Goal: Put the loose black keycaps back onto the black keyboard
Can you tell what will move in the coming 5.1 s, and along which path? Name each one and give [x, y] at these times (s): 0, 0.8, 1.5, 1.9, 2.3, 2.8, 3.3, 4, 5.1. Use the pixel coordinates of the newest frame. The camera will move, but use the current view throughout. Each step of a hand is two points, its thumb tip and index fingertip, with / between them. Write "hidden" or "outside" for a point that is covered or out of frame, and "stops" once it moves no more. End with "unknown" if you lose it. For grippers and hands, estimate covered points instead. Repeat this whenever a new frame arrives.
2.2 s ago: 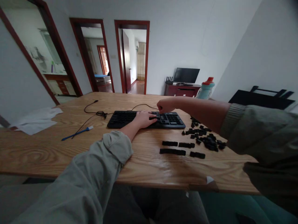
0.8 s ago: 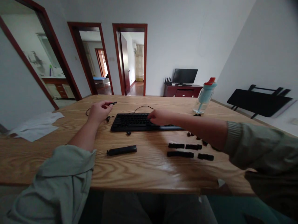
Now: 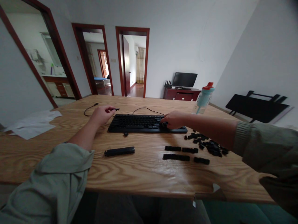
wide black keycap: [117, 110] [121, 109] [162, 115] [158, 120] stops
left hand: [116, 111]/[115, 110] [120, 111]/[119, 110] [159, 118]/[161, 116] [155, 123]/[156, 122] [155, 122]/[157, 123] stops
right hand: [169, 125]/[162, 124] [174, 116]/[168, 112] [166, 117]/[162, 116] [162, 123]/[160, 123] stops

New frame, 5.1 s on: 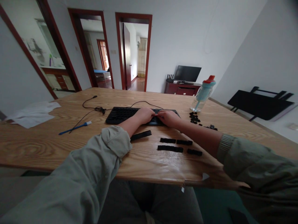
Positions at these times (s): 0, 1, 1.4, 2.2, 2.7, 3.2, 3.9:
black keycap puller: [140, 136] [140, 136] [140, 136] [140, 136] [122, 131] [119, 134] [119, 134]
left hand: [154, 115]/[155, 117] [153, 116]/[158, 115] [158, 121]/[160, 115] [148, 135]/[149, 130] [125, 134]/[126, 128] unknown

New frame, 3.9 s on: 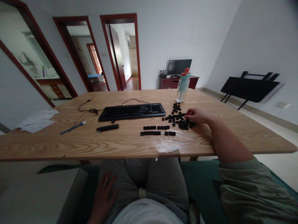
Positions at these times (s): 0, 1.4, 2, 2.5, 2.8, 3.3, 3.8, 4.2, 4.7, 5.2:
small black keycap: hidden [170, 115] [156, 123] [159, 123] [159, 123] [158, 124] [158, 123] [159, 123] [158, 123] [159, 128]
right hand: [183, 117]/[187, 118] [170, 115]/[169, 114] [157, 123]/[157, 124] [160, 121]/[160, 122] [161, 121]/[159, 121] [158, 128]/[158, 127] [161, 127]/[160, 127] [159, 122]/[158, 122] [165, 127]/[160, 131] [162, 129]/[160, 129]

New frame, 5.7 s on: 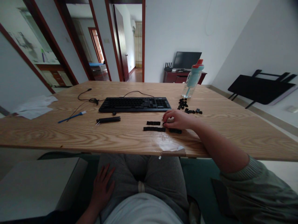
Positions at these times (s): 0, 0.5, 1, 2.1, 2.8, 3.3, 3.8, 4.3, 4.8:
small black keycap: hidden hidden hidden hidden [169, 115] [162, 121] [162, 123] [162, 123] hidden
right hand: [164, 125]/[164, 125] [165, 123]/[164, 124] [164, 126]/[163, 126] [166, 124]/[164, 124] [167, 116]/[167, 119] [163, 119]/[163, 121] [165, 117]/[164, 118] [202, 108]/[201, 107] [197, 111]/[195, 111]

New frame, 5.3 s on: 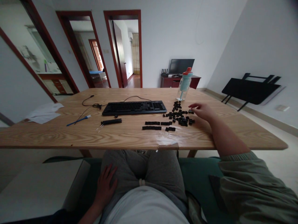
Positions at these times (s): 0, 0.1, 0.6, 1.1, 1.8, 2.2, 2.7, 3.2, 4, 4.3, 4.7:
small black keycap: hidden hidden hidden hidden hidden hidden [186, 117] [185, 109] [186, 114] hidden hidden
right hand: [190, 110]/[187, 109] [188, 114]/[187, 114] [184, 117]/[187, 117] [187, 110]/[184, 112] [187, 113]/[187, 114] [185, 117]/[184, 116] [183, 118]/[186, 118] [186, 109]/[184, 109] [184, 115]/[184, 115] [183, 117]/[183, 118] [188, 114]/[185, 114]

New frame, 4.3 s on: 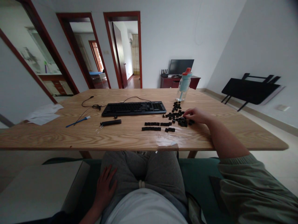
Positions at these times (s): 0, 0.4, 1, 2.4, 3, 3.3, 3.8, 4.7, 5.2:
small black keycap: hidden hidden hidden [179, 119] [187, 107] [185, 108] [180, 114] hidden hidden
small black keycap: hidden hidden hidden hidden hidden hidden hidden [177, 119] [183, 110]
right hand: [183, 117]/[183, 118] [188, 115]/[184, 115] [184, 112]/[185, 112] [179, 119]/[179, 119] [186, 105]/[186, 106] [185, 106]/[184, 108] [179, 117]/[181, 115] [175, 119]/[178, 119] [182, 108]/[182, 109]

